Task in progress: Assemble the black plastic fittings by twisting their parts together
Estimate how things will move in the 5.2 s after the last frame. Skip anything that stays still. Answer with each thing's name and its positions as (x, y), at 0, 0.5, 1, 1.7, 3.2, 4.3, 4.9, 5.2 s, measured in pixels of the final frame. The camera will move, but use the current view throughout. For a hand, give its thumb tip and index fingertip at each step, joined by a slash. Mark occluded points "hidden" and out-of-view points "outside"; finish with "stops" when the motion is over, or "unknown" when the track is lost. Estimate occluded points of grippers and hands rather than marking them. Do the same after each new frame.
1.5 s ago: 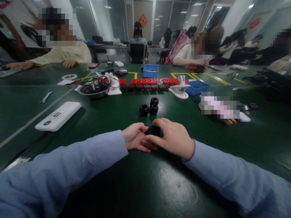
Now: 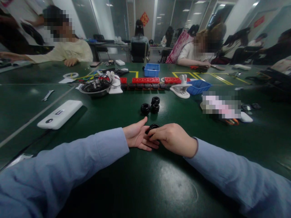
right hand: (157, 136)/(150, 143) (159, 140)/(156, 148) (152, 132)/(155, 120) (155, 136)/(147, 128) (161, 134)/(151, 133) (157, 137)/(147, 133) (153, 136)/(151, 143) (156, 136)/(147, 139)

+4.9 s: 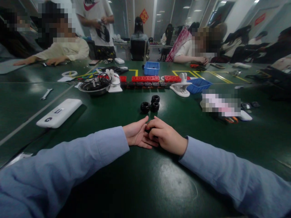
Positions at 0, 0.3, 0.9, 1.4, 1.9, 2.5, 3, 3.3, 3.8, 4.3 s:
left hand: (149, 115)/(160, 130) (148, 115)/(161, 133) (148, 114)/(159, 129) (146, 115)/(159, 130) (142, 111)/(160, 130) (144, 110)/(160, 129) (145, 113)/(159, 131) (144, 110)/(150, 124) (156, 140)/(153, 122) (152, 135)/(152, 128)
right hand: (153, 134)/(151, 142) (156, 135)/(147, 138) (149, 130)/(152, 127) (152, 133)/(147, 130) (154, 137)/(149, 141) (149, 137)/(150, 143) (158, 133)/(150, 133) (152, 127)/(153, 115) (157, 120)/(155, 114) (151, 131)/(152, 126)

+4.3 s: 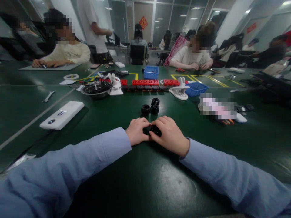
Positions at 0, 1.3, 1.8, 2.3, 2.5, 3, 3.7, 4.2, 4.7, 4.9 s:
right hand: (151, 132)/(152, 128) (155, 130)/(152, 122) (151, 131)/(152, 127) (155, 136)/(148, 131) (157, 137)/(149, 134) (159, 134)/(153, 141) (157, 135)/(152, 143) (153, 126)/(152, 120) (148, 132)/(153, 127) (150, 133)/(151, 128)

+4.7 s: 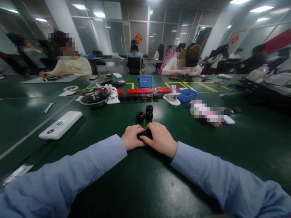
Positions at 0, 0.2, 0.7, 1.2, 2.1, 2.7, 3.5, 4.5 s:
right hand: (142, 137)/(147, 132) (144, 138)/(145, 133) (149, 141)/(141, 138) (150, 139)/(143, 144) (153, 137)/(145, 136) (143, 135)/(149, 127) (146, 138)/(147, 133) (149, 138)/(148, 145)

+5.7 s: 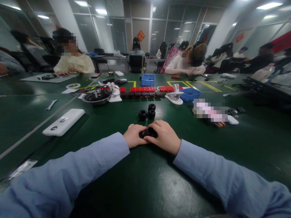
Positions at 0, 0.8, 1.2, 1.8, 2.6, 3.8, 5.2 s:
right hand: (146, 137)/(149, 129) (150, 138)/(145, 132) (152, 137)/(146, 142) (153, 137)/(148, 145) (147, 135)/(149, 130) (154, 139)/(144, 136) (145, 137)/(148, 128)

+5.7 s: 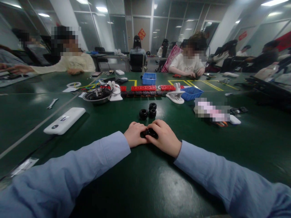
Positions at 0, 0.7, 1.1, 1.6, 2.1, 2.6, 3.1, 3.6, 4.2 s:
right hand: (148, 136)/(147, 130) (153, 139)/(146, 138) (154, 137)/(149, 144) (153, 136)/(153, 145) (155, 136)/(153, 145) (154, 129)/(154, 123) (147, 132)/(153, 125) (150, 134)/(148, 130) (155, 136)/(146, 137)

